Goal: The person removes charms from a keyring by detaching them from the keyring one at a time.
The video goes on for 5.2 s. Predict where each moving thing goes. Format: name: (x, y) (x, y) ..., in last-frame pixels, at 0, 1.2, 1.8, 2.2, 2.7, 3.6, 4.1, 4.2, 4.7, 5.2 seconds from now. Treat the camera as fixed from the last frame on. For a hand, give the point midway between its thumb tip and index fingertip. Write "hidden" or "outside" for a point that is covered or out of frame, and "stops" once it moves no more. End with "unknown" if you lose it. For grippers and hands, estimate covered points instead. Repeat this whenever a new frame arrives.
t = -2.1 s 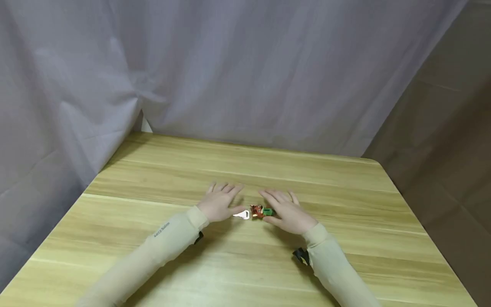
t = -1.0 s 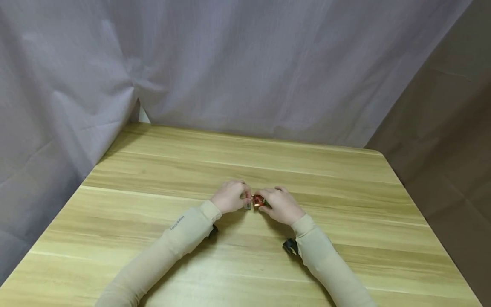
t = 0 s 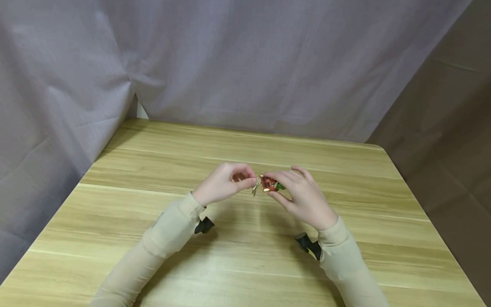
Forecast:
keyring with silver key and orange-green fox charm: (265, 183) (261, 185) (261, 187) (264, 178) (266, 176) (264, 175) (263, 175) (265, 173) stops
left hand: (264, 182) (263, 184) (261, 188) (265, 178) (266, 181) (264, 170) (265, 173) stops
right hand: (275, 184) (272, 185) (271, 186) (276, 178) (277, 176) (276, 175) (277, 175) (279, 174) stops

